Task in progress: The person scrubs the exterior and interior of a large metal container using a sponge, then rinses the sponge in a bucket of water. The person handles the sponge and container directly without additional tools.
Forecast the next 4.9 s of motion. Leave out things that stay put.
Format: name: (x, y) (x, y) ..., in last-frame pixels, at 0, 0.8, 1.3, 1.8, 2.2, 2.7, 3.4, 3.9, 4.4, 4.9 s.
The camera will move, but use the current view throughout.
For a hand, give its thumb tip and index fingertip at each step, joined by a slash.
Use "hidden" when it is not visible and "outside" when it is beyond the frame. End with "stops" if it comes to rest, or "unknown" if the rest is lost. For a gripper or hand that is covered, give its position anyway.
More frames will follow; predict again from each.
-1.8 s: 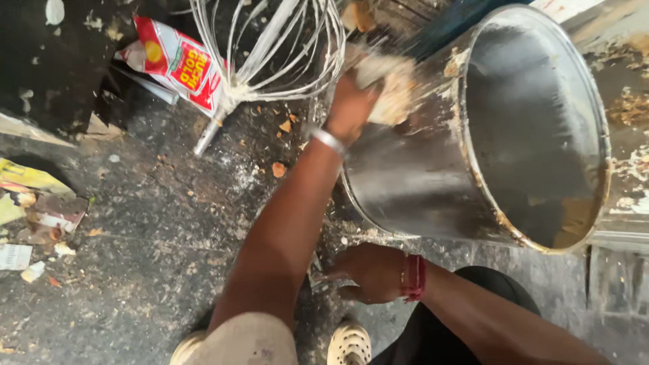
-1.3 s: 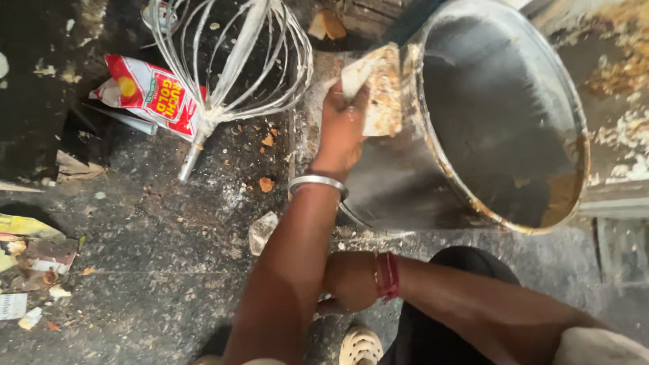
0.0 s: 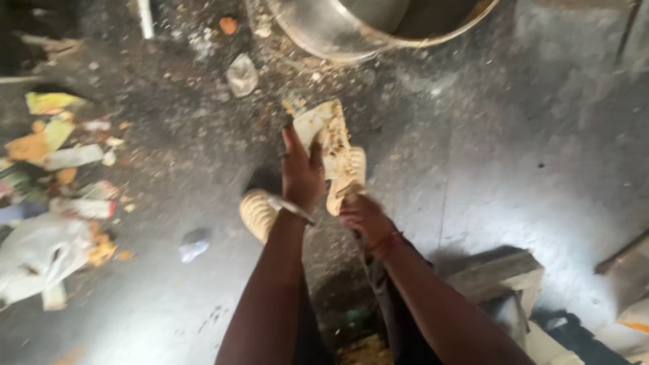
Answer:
flat cream rectangular scraper (sponge): (322, 137) (328, 172) (353, 195) (391, 153) (472, 25) outside outside outside (445, 58) (372, 64)
left hand: (322, 142)/(288, 122) (313, 175)/(292, 149) (332, 173)/(291, 129) (303, 167)/(260, 156) (315, 161)/(282, 155) (344, 147)/(311, 137) (355, 139)/(322, 128) (348, 130)/(314, 120) (337, 129)/(305, 122) (329, 128)/(294, 123)
right hand: (346, 202)/(339, 204) (344, 167)/(337, 157) (360, 182)/(343, 180) (412, 147)/(390, 118) (509, 6)/outside outside outside outside (448, 64)/(458, 42) (386, 78)/(390, 64)

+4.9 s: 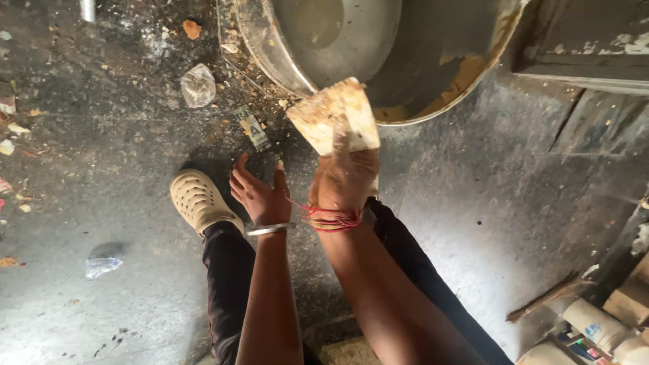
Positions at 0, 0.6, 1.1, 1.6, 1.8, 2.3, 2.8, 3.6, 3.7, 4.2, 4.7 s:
flat cream rectangular scraper (sponge): (335, 119) (487, 50) outside (455, 54) (427, 81) hidden hidden (329, 88) (326, 86) (329, 88) (328, 98)
left hand: (282, 165)/(245, 153) (291, 154)/(248, 148) (276, 154)/(234, 152) (266, 149)/(224, 146) (255, 145)/(206, 140) (243, 130)/(189, 119) (223, 105)/(161, 95) (244, 98)/(185, 89) (249, 95)/(189, 83) (242, 96)/(181, 85) (243, 91)/(181, 82)
right hand: (347, 137)/(354, 123) (485, 52)/(520, 24) (462, 14)/outside (412, 50)/(408, 29) (423, 61)/(422, 41) (428, 17)/outside (397, 22)/outside (344, 101)/(339, 78) (342, 99)/(336, 76) (342, 98)/(336, 72) (339, 109)/(334, 83)

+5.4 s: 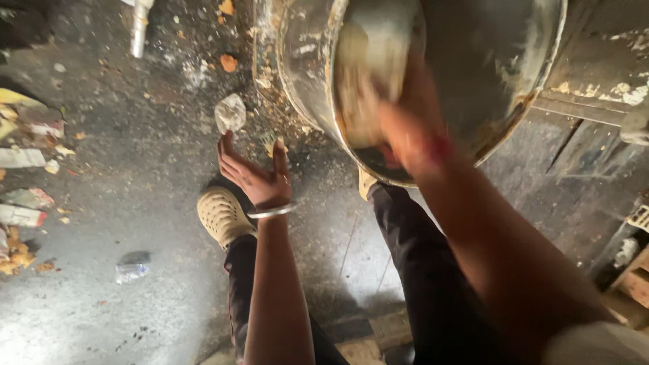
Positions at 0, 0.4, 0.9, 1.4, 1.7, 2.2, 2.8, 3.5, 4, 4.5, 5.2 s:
flat cream rectangular scraper (sponge): (371, 86) (385, 154) (375, 144) (329, 103) outside (491, 8) (493, 4) (499, 74) (478, 11) (412, 107) (498, 7)
left hand: (278, 138)/(224, 131) (280, 140)/(225, 133) (289, 142)/(235, 133) (294, 144)/(245, 129) (305, 137)/(256, 116) (288, 139)/(237, 127) (290, 141)/(239, 128) (299, 151)/(252, 140) (307, 160)/(261, 152) (304, 166)/(258, 161) (294, 175)/(245, 169)
right hand: (377, 117)/(393, 89) (392, 138)/(407, 102) (365, 151)/(357, 129) (320, 97)/(320, 71) outside outside outside (494, 96)/(477, 90) (483, 49)/(491, 23) (416, 108)/(398, 79) (467, 68)/(465, 29)

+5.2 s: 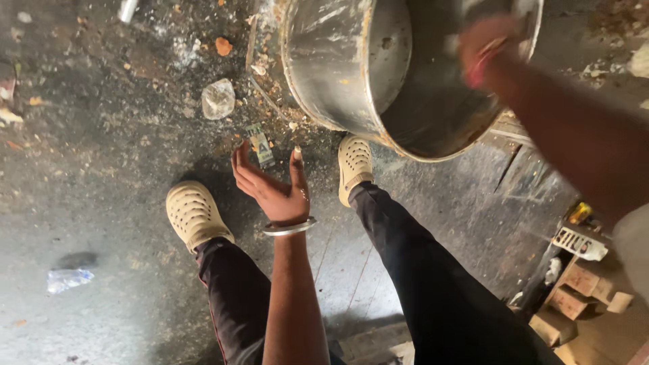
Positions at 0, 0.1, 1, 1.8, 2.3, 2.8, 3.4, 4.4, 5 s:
flat cream rectangular scraper (sponge): (477, 22) hidden hidden (417, 63) (459, 274) outside outside outside outside
left hand: (296, 152)/(243, 144) (301, 149)/(248, 141) (313, 132)/(265, 111) (308, 180)/(260, 142) (54, 331)/(48, 260) outside outside outside outside
right hand: (449, 74)/(448, 40) (403, 113)/(396, 83) (324, 85)/(322, 74) (412, 79)/(416, 68) (469, 299)/(461, 294) outside outside outside outside

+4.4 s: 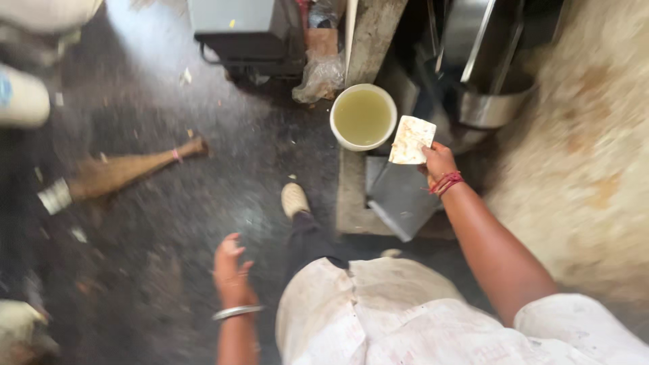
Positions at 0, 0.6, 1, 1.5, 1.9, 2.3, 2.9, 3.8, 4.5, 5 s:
flat cream rectangular scraper (sponge): (413, 141) (364, 105) (364, 105) (364, 105) (364, 105) (364, 105) (354, 123) (365, 104) (367, 115) (369, 122)
left hand: (233, 248)/(237, 236) (348, 97)/(345, 101) (364, 121)/(365, 125) (377, 115)/(381, 124) (381, 103)/(385, 108) (382, 116)/(387, 122) (351, 127)/(362, 122) (374, 100)/(380, 110) (376, 115)/(374, 98) (376, 110)/(365, 111)
right hand: (420, 143)/(415, 139) (369, 111)/(373, 103) (377, 112)/(369, 113) (379, 109)/(370, 110) (379, 125)/(373, 125) (375, 123)/(372, 120) (368, 119)/(373, 125) (371, 105)/(382, 114) (370, 124)/(371, 129) (365, 125)/(373, 125)

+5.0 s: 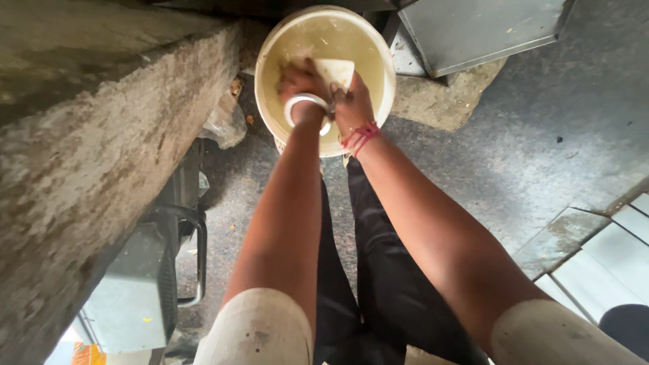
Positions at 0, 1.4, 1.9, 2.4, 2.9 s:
flat cream rectangular scraper (sponge): (333, 77) (319, 110) (329, 133) (340, 161) (315, 79)
left hand: (306, 45)/(295, 60) (308, 64)/(330, 56) (306, 51)/(325, 32) (308, 60)/(335, 42) (296, 65)/(312, 40)
right hand: (333, 80)/(334, 59) (319, 62)/(316, 61) (304, 52)/(308, 41) (320, 67)/(321, 58) (323, 92)/(338, 74)

